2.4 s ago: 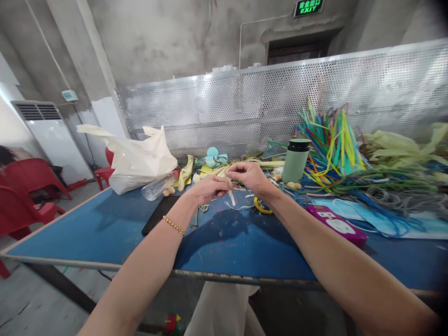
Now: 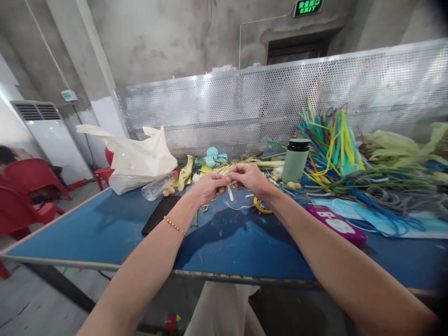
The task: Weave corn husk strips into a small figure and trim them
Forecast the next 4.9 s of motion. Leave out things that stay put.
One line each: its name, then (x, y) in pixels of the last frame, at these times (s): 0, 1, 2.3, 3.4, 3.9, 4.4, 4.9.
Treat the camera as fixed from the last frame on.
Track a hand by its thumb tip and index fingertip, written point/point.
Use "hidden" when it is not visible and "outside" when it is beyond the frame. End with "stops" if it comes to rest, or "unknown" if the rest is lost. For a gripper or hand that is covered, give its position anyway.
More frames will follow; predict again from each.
left hand: (235, 180)/(229, 184) (227, 176)/(224, 177) (231, 175)/(228, 180) (232, 181)/(229, 181) (227, 177)/(222, 177) stops
right hand: (225, 176)/(229, 177) (222, 182)/(225, 186) (226, 175)/(229, 178) (229, 172)/(233, 175) (222, 178)/(227, 177) stops

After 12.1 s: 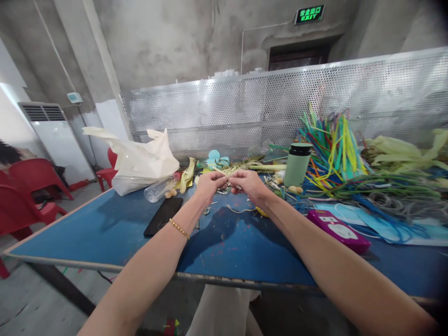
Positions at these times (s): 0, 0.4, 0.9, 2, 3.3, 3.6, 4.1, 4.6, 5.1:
right hand: (226, 181)/(229, 182) (228, 181)/(229, 182) (232, 175)/(237, 184) (227, 178)/(233, 181) (228, 177)/(231, 181) (230, 173)/(233, 176) (239, 164)/(239, 167) (225, 176)/(230, 182) (232, 178)/(233, 181)

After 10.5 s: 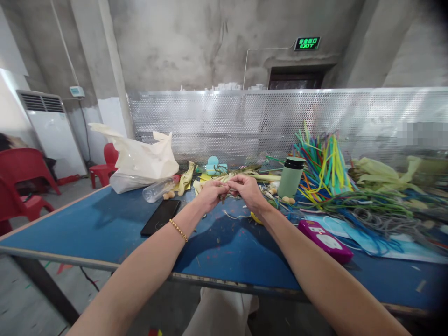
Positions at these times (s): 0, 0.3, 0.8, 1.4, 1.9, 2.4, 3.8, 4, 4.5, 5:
right hand: (225, 182)/(228, 184) (225, 182)/(229, 185) (228, 179)/(232, 182) (228, 183)/(231, 185) (230, 186)/(231, 190) (230, 188)/(227, 191) (231, 183)/(233, 187) (230, 184)/(233, 190) (227, 187)/(230, 193) (227, 186)/(233, 194)

